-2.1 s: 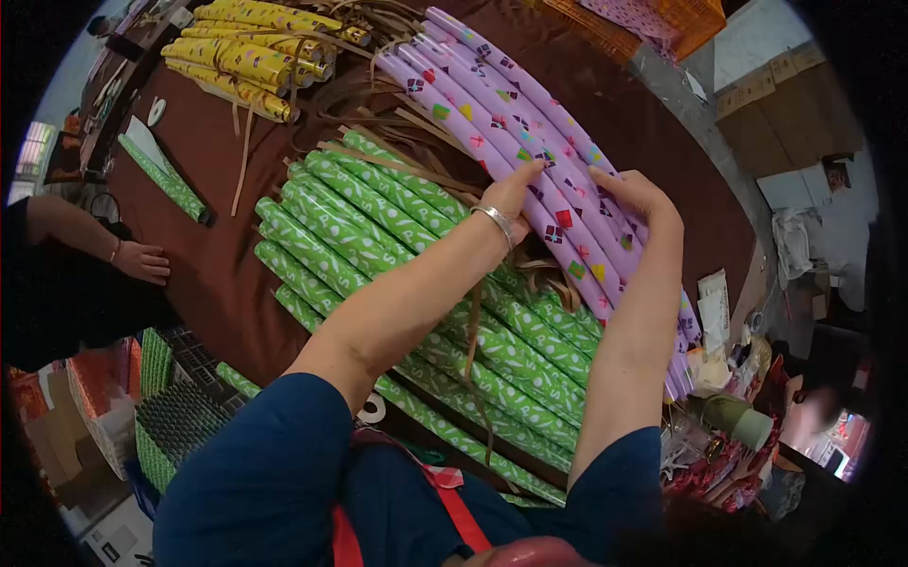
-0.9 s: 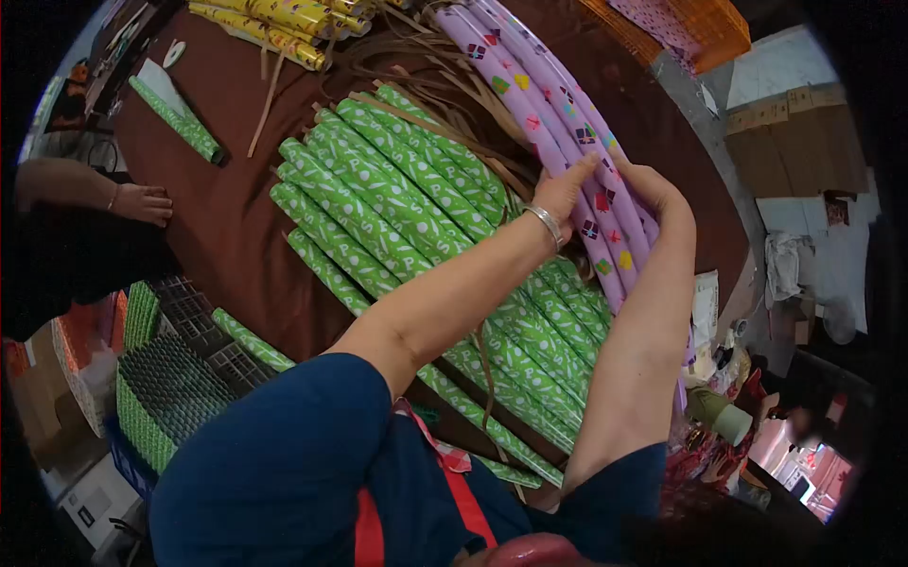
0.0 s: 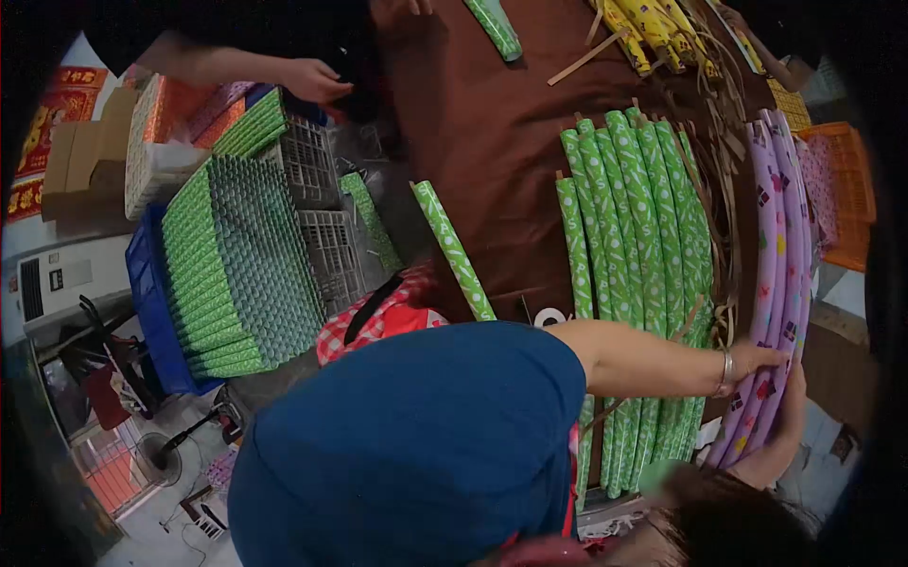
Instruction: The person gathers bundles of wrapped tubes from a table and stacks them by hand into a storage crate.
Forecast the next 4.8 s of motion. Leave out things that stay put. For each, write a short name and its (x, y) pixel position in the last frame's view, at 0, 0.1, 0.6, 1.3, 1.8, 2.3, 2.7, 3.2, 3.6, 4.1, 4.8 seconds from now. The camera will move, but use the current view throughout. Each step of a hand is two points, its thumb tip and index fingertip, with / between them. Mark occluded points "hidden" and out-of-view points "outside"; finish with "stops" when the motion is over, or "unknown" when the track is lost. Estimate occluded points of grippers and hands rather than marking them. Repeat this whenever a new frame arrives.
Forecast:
bundle of purple gift-print tubes: (780, 305) (770, 327) (544, 436) (451, 190) (231, 97) (105, 121) (109, 93) (170, 54) (208, 76) (233, 93) (224, 95)
left hand: (782, 358)/(783, 359) (760, 396)/(759, 385) (437, 486)/(485, 466) (339, 412)/(413, 304) (199, 216)/(245, 152) (87, 158)/(96, 124) (112, 98)/(104, 88) (171, 57)/(167, 42) (209, 79)/(212, 64) (223, 97)/(230, 84) (228, 113)/(221, 111)
right hand: (794, 358)/(770, 351) (773, 402)/(756, 385) (473, 503)/(496, 462) (416, 448)/(540, 363) (227, 256)/(282, 153) (123, 138)/(133, 88) unknown

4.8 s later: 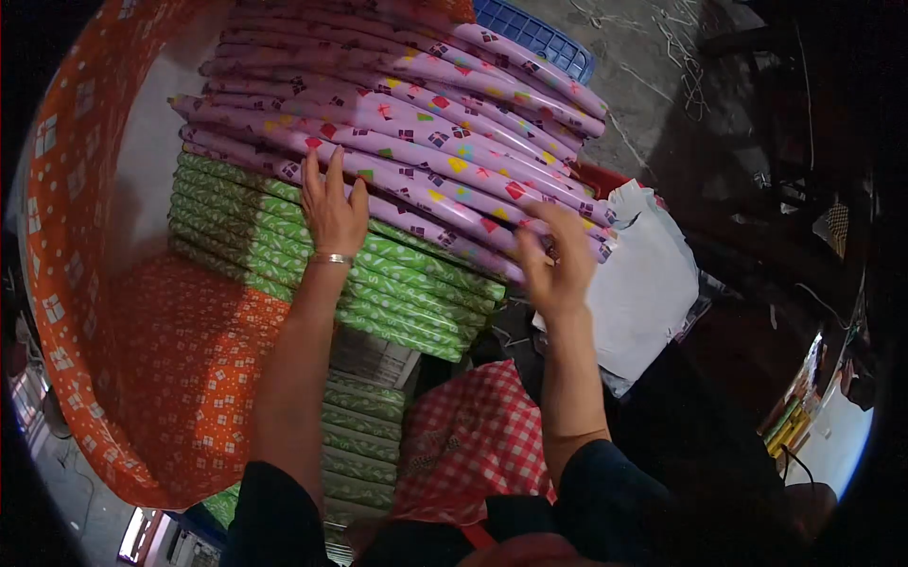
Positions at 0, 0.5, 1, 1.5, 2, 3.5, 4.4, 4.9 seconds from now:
bundle of purple gift-print tubes: (397, 163) (389, 164) (396, 167) (397, 161) (371, 169) hidden hidden hidden
purple gift-print tube: hidden hidden hidden hidden hidden (344, 187) (412, 76) (413, 92)
left hand: (358, 180)/(338, 147) (316, 149)/(301, 122) (408, 147)/(391, 113) (401, 159)/(386, 125) (403, 156)/(388, 121) (327, 171)/(322, 178) (381, 70)/(365, 58) (410, 93)/(371, 68)
right hand: (523, 237)/(534, 210) (565, 217)/(585, 200) (572, 245)/(586, 221) (583, 156)/(593, 162) (535, 91)/(562, 60) (434, 192)/(433, 145) (480, 94)/(482, 54) (485, 102)/(487, 72)

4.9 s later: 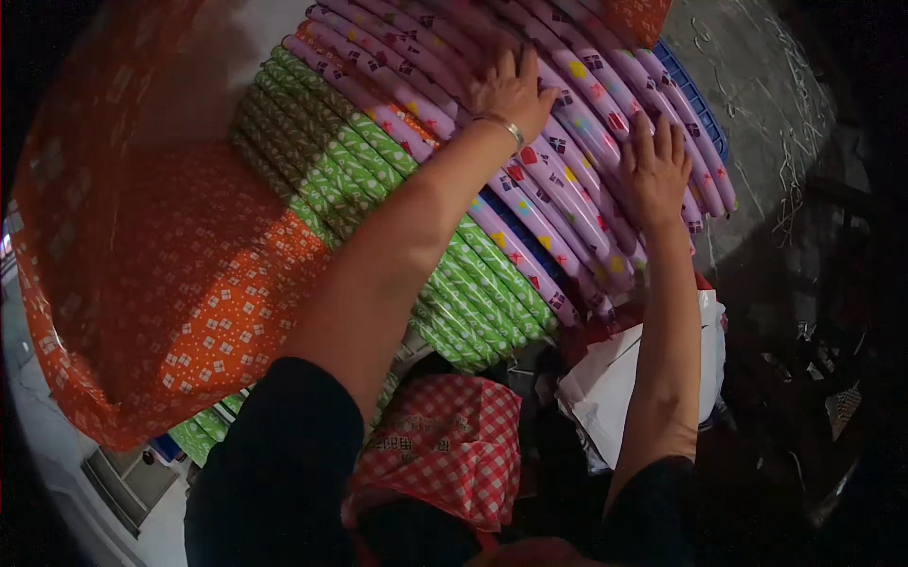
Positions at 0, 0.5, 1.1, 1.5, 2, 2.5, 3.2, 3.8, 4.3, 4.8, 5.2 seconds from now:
purple gift-print tube: (556, 96) (543, 119) hidden hidden hidden hidden hidden hidden hidden hidden hidden
pair of purple gift-print tubes: hidden hidden hidden hidden hidden hidden hidden (612, 88) (581, 79) (483, 125) (456, 171)
stack of green patterned tubes: (390, 213) (390, 213) (390, 213) (390, 213) (390, 213) (385, 225) (389, 233) (374, 229) (369, 218) (370, 225) (370, 226)
left hand: (552, 95)/(523, 49) (497, 91)/(462, 56) (483, 101)/(449, 67) (500, 66)/(469, 20) (491, 88)/(458, 44) (392, 124)/(368, 109) (431, 192)/(420, 185) (406, 166)/(395, 152) (405, 135)/(381, 113) (399, 157)/(373, 126) (383, 140)/(351, 113)
right hand: (623, 145)/(638, 116) (581, 169)/(598, 133) (545, 220)/(560, 181) (617, 165)/(646, 132) (622, 168)/(649, 133) (496, 276)/(511, 257) (480, 275)/(499, 248) (658, 128)/(686, 125) (628, 158)/(658, 145) (527, 240)/(555, 207) (485, 289)/(506, 258)

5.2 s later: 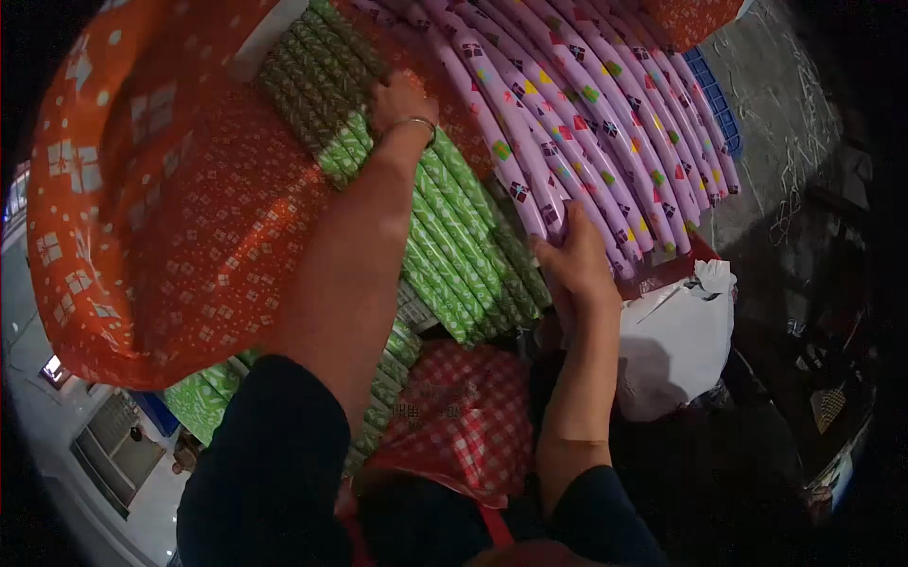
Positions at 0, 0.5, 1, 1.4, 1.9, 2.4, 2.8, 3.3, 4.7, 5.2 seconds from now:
pair of purple gift-print tubes: (504, 135) (464, 138) (431, 159) (452, 172) (460, 148) (463, 175) (481, 169) (473, 154) stops
stack of green patterned tubes: (404, 184) (404, 184) (391, 206) (407, 208) stops
left hand: (430, 100)/(398, 70) (429, 92)/(412, 94) (339, 133)/(328, 140) (440, 125)/(415, 92) (464, 96)/(432, 64) (496, 121)/(466, 82) (519, 99)/(484, 61) (521, 86)/(492, 45) (528, 85)/(509, 53) (536, 98)/(519, 61)
right hand: (539, 243)/(557, 217) (526, 295)/(545, 256) (514, 272)/(524, 242) (576, 261)/(589, 259) (538, 179)/(555, 156) (550, 295)/(552, 293) (631, 304)/(625, 291) (654, 266)/(654, 255) (592, 291)/(601, 290) (682, 236)/(704, 233)

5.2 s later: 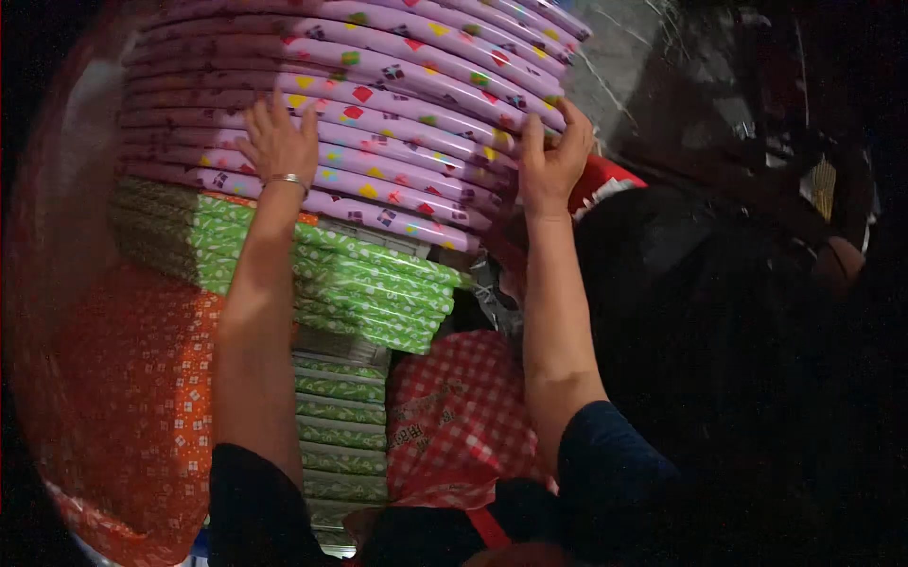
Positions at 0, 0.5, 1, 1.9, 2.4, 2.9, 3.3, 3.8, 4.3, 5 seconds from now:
few purple gift-print tubes: (383, 64) (346, 47) (311, 115) (262, 230) (272, 231) (270, 223) (290, 200) (274, 181) (286, 194) (298, 226)
stack of green patterned tubes: (284, 266) (284, 266) (289, 265) (288, 280) (284, 277) (286, 286) (296, 283) (278, 271) (284, 278) (281, 280)
left hand: (310, 109)/(275, 91) (295, 128)/(262, 111) (244, 205)/(227, 199) (282, 253)/(264, 224) (256, 253)/(238, 241) (257, 241)/(217, 242) (273, 243)/(251, 237) (277, 236)/(250, 226) (268, 236)/(247, 221) (257, 263)/(235, 249)
right hand: (532, 125)/(555, 105) (435, 80)/(428, 27) (404, 171)/(388, 107) (374, 271)/(342, 225) (360, 290)/(340, 242) (319, 267)/(342, 227) (344, 255)/(359, 200) (336, 242)/(363, 202) (358, 250)/(383, 228) (398, 313)/(414, 292)

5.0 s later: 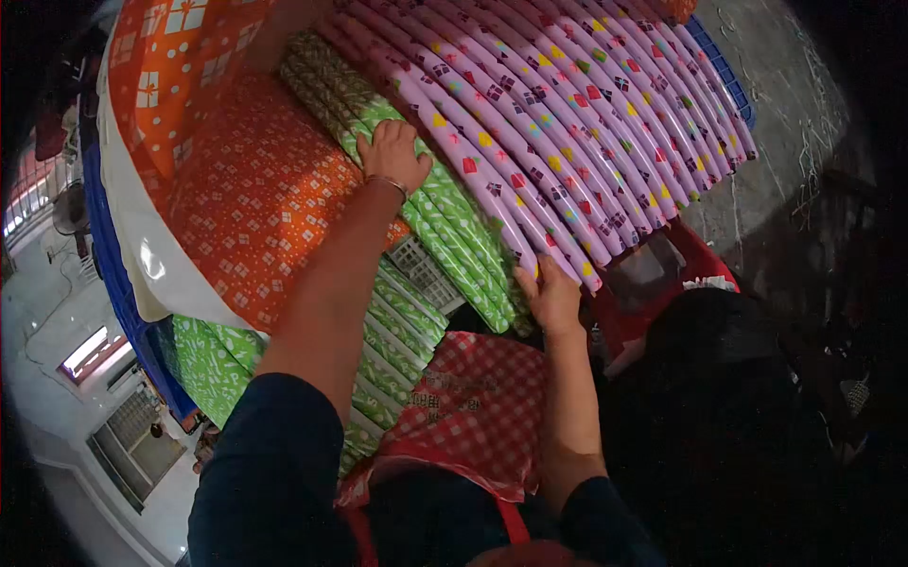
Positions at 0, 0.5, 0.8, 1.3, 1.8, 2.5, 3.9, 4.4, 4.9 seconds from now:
few purple gift-print tubes: (468, 156) (453, 165) (463, 165) (477, 173) (461, 162) (458, 146) stops
left hand: (420, 157)/(408, 134) (423, 128)/(398, 99) (428, 115)/(405, 90) (464, 92)/(439, 54) (439, 70)/(398, 58) (457, 70)/(425, 45) (470, 82)/(442, 48) (469, 82)/(441, 53) (476, 79)/(445, 46)
right hand: (518, 273)/(538, 266) (513, 267)/(529, 255) (518, 251)/(528, 232) (604, 303)/(609, 300) (611, 269)/(603, 257) (617, 247)/(616, 239) (758, 144)/(752, 152) (768, 156)/(764, 167) (748, 177)/(739, 172)

